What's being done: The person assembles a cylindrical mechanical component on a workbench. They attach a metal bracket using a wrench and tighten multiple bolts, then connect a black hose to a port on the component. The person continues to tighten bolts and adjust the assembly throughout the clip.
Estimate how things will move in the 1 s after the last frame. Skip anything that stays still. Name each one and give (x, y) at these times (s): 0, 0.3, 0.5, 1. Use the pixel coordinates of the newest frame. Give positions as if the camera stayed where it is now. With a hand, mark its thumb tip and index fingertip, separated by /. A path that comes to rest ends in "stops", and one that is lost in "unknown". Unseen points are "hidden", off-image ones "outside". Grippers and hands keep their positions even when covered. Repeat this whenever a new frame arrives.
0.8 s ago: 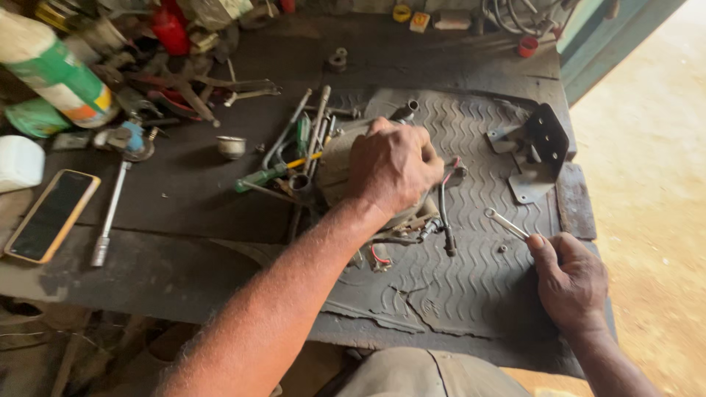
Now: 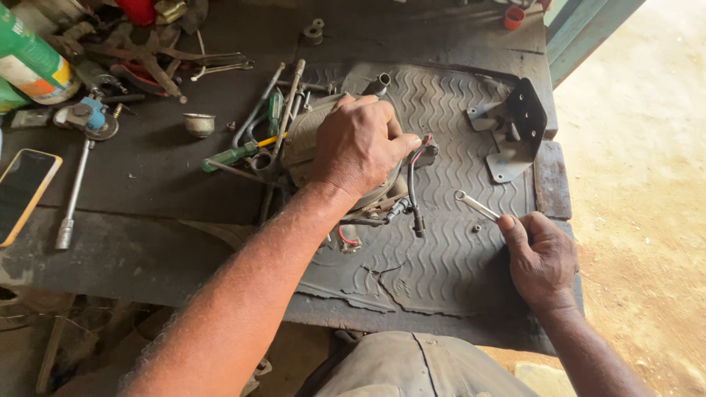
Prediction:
left hand: (414, 143)/(389, 143) (417, 149)/(411, 144) (417, 146)/(406, 140) (406, 143)/(402, 140)

